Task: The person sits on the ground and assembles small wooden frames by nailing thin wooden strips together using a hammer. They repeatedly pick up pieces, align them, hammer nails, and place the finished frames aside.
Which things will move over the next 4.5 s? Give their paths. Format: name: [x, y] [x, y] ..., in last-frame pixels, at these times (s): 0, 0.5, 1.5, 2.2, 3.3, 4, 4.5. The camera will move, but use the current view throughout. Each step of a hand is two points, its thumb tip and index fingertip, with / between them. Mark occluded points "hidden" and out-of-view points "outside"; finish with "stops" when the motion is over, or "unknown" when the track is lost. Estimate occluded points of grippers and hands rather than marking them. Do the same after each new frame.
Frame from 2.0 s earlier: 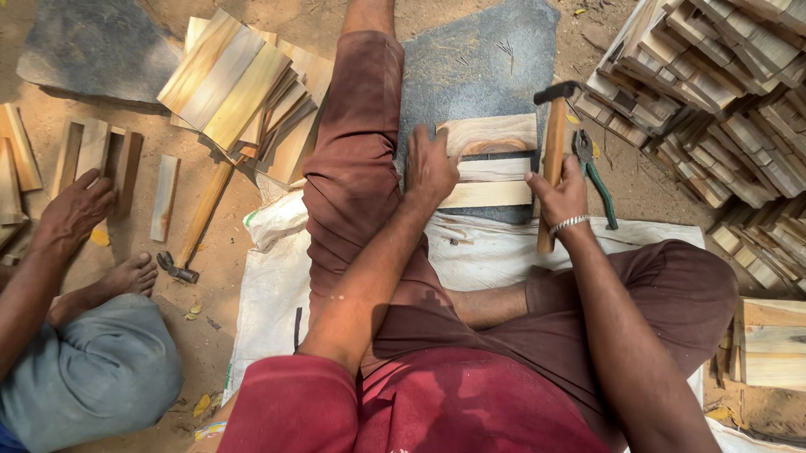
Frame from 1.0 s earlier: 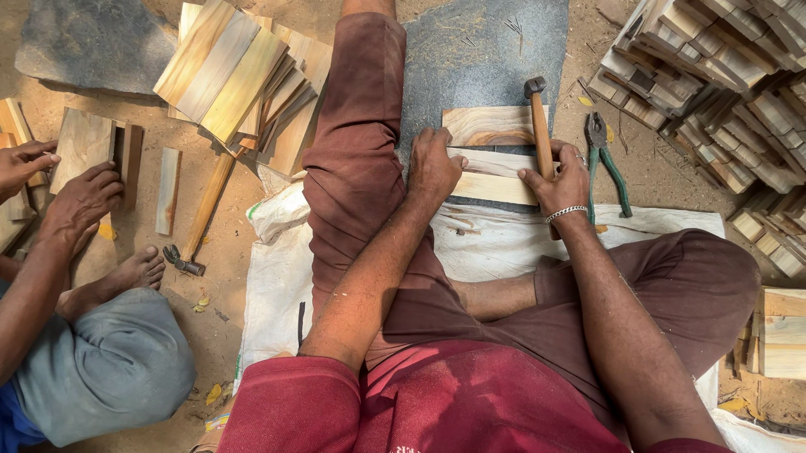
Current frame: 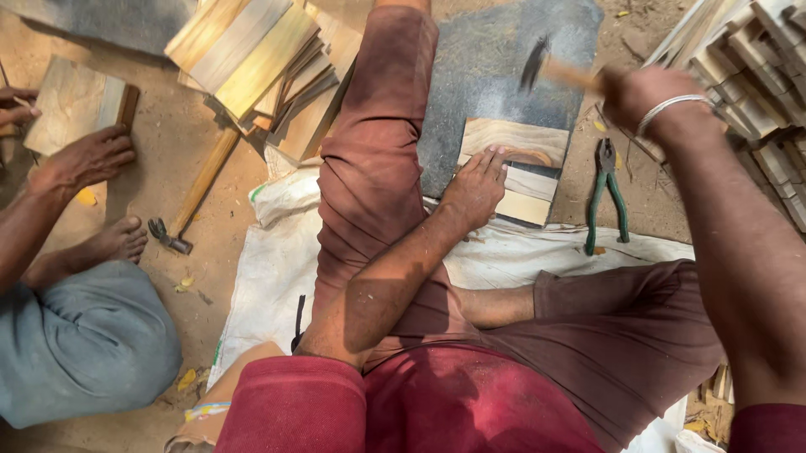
claw hammer with wooden handle: [573, 77] [585, 135] [780, 310] [628, 227] [790, 287] [676, 264] [775, 325]
wooden slat panel with dark curved grain: [510, 170] [515, 174] [534, 177] [535, 179] [605, 168] [593, 163] [507, 163]
left hand: [491, 202]/[502, 161] [505, 191]/[476, 135] [473, 187]/[491, 181] [471, 194]/[492, 182] [635, 182]/[634, 173] [626, 177]/[632, 167] [476, 177]/[478, 164]
right hand: [608, 101]/[610, 97] [553, 157]/[566, 156] [664, 298]/[681, 275] [592, 284]/[609, 287] [751, 323]/[733, 302] [663, 288]/[651, 287] [678, 300]/[683, 287]

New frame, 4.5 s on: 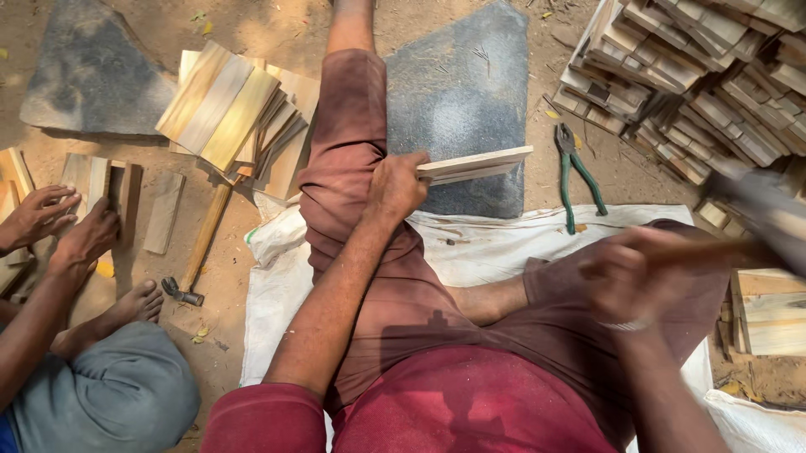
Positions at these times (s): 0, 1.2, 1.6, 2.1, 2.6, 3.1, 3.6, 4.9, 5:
claw hammer with wooden handle: [712, 252] [504, 278] stops
wooden slat panel with dark curved grain: [474, 166] [775, 314] stops
yellow wooden strip: [239, 118] [239, 118] [239, 118] [251, 103] [235, 127] [450, 127] [470, 162] stops
grey wooden strip: [214, 104] [214, 104] [214, 104] [224, 88] [207, 108] [434, 97] [464, 137] stops
tan grained wooden strip: [191, 89] [191, 89] [191, 89] [203, 76] [187, 92] [422, 67] [461, 111] [464, 105] [464, 105]
left hand: [427, 175]/[426, 164] [514, 236]/[513, 218] [386, 172]/[373, 151] [250, 138]/[154, 120] [226, 138]/[139, 133] [425, 146]/[365, 81] [451, 173]/[417, 117] [437, 119]/[428, 101] [435, 89]/[431, 80]
right hand: [603, 239]/[606, 227] [797, 371]/outside [722, 240]/[771, 223] [279, 112]/[266, 59] [222, 96]/[200, 50] [470, 116]/[477, 68] [483, 178]/[498, 121] [494, 171]/[513, 141] [497, 176]/[521, 141]

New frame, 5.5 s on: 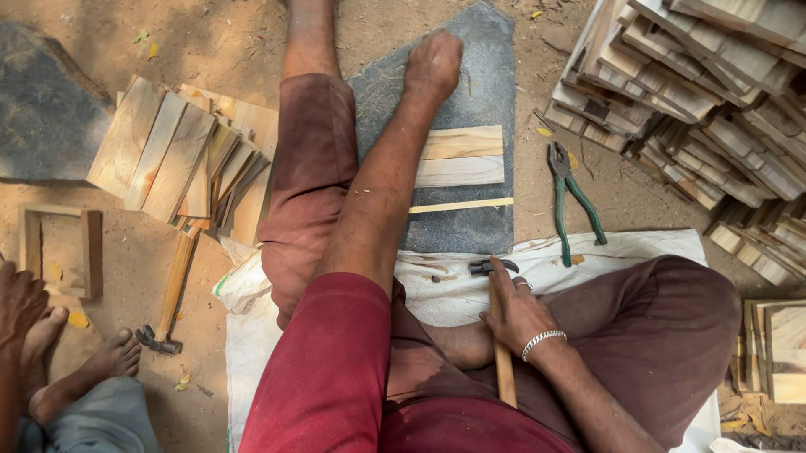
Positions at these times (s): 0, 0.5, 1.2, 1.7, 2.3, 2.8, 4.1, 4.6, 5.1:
claw hammer with wooden handle: [500, 327] [535, 312] [537, 258] [511, 240] [550, 241] [651, 351] [509, 225] [511, 195] [493, 190]
yellow wooden strip: [461, 205] [461, 205] [463, 202] [460, 204] [460, 199] [458, 204] [451, 210] [455, 214] [448, 223]
grey wooden strip: [458, 171] [458, 171] [458, 171] [458, 171] [458, 171] [458, 171] [458, 171] [458, 171] [448, 189]
left hand: [446, 60]/[452, 61] [438, 183]/[438, 180] [448, 201]/[449, 204] [449, 206]/[448, 207] [442, 205]/[444, 209] [439, 209]/[441, 188] [431, 215]/[433, 203] [431, 212]/[412, 193] [418, 218]/[405, 201]
right hand: [481, 318]/[496, 257] [526, 306]/[530, 276] [519, 293]/[528, 268] [495, 271]/[507, 260] [511, 277]/[524, 267] [544, 317]/[558, 305] [497, 267]/[518, 271] [489, 218]/[504, 199] [479, 224]/[500, 208]

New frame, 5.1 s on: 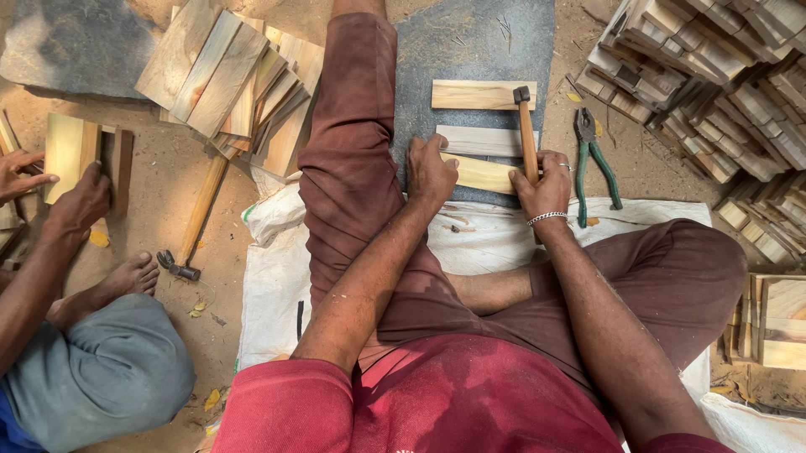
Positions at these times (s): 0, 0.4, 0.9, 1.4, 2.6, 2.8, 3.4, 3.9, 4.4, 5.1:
claw hammer with wooden handle: [529, 148] [530, 149] [585, 89] [540, 84] [524, 157] [583, 132] [738, 238] [575, 186] [561, 185] [637, 184]
yellow wooden strip: [481, 175] [477, 176] [491, 178] [484, 181] [508, 119] [508, 114] [508, 117] [512, 123] [513, 119] [516, 140]
grey wooden strip: [485, 142] [484, 143] [486, 143] [481, 146] [505, 130] [504, 126] [504, 129] [507, 138] [511, 141] [508, 152]
left hand: [455, 163]/[446, 145] [456, 166]/[444, 145] [470, 178]/[477, 157] [467, 179]/[468, 172] [460, 123]/[471, 114] [462, 117]/[473, 107] [462, 125]/[475, 107] [457, 123]/[473, 108] [502, 130]/[498, 120] [475, 144]/[471, 139]
right hand: [514, 175]/[536, 162] [515, 175]/[537, 164] [574, 118]/[584, 120] [551, 129]/[556, 121] [538, 185]/[545, 138] [564, 185]/[598, 133] [692, 226]/[769, 212] [554, 223]/[596, 176] [552, 229]/[583, 176] [605, 227]/[666, 174]

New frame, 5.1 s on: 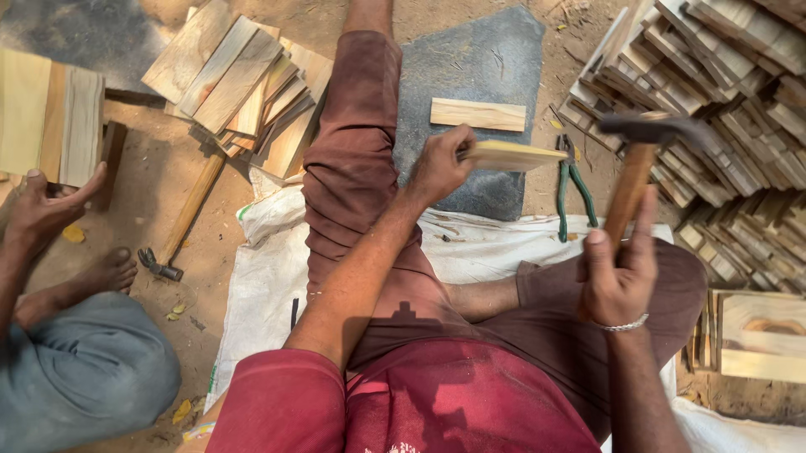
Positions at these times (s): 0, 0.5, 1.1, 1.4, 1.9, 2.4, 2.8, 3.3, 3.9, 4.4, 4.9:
claw hammer with wooden handle: [627, 195] [573, 200] [614, 194] [544, 196] [542, 193] [543, 193] [540, 196] [542, 197] [562, 197] [556, 210] [568, 197]
yellow wooden strip: [514, 154] [501, 180] [499, 170] [490, 171] hidden hidden hidden hidden hidden hidden hidden
left hand: [475, 156]/[472, 150] [454, 163]/[467, 148] [463, 166]/[468, 157] [459, 161]/[472, 157] [486, 74]/[486, 74] [495, 39]/[506, 31] [504, 139]/[503, 138] [503, 158]/[502, 159] stops
right hand: [598, 234]/[653, 187] [552, 232]/[589, 193] [582, 234]/[633, 201] [534, 234]/[554, 190] [530, 228]/[556, 186] [532, 226]/[559, 185] [529, 230]/[556, 188] [531, 229]/[558, 187] [547, 229]/[580, 190] [540, 245]/[565, 203] [559, 238]/[590, 198]

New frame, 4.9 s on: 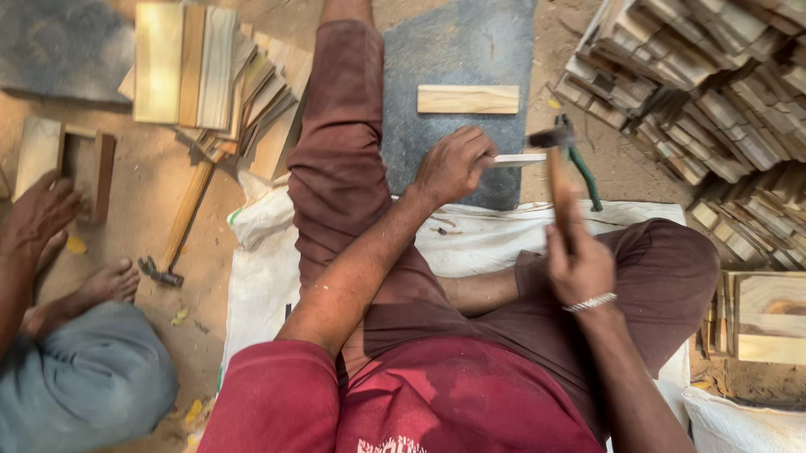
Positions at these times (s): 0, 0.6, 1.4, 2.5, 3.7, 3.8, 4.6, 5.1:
claw hammer with wooden handle: [559, 189] [556, 174] [528, 195] [495, 157] [517, 141] [517, 142] [567, 56] [522, 111]
yellow wooden strip: hidden hidden hidden [473, 168] [466, 190] [465, 190] [473, 192] [471, 199]
grey wooden strip: [501, 159] [494, 159] [490, 159] [471, 141] [470, 163] [468, 164] [476, 165] [474, 173]
tan grained wooden strip: [467, 99] [467, 99] [467, 99] [467, 99] [473, 132] [473, 133] [471, 132] [473, 141]
left hand: [488, 159]/[489, 154] [477, 164]/[482, 143] [476, 161]/[480, 138] [461, 177]/[462, 153] [445, 159]/[435, 137] [444, 158]/[435, 137] [460, 210]/[462, 149] [453, 208]/[459, 152]
right hand: [552, 232]/[581, 190] [545, 218]/[567, 161] [533, 235]/[542, 188] [499, 187]/[511, 145] [498, 168]/[521, 150] [498, 169]/[522, 150] [546, 87]/[557, 73] [548, 131]/[554, 126]

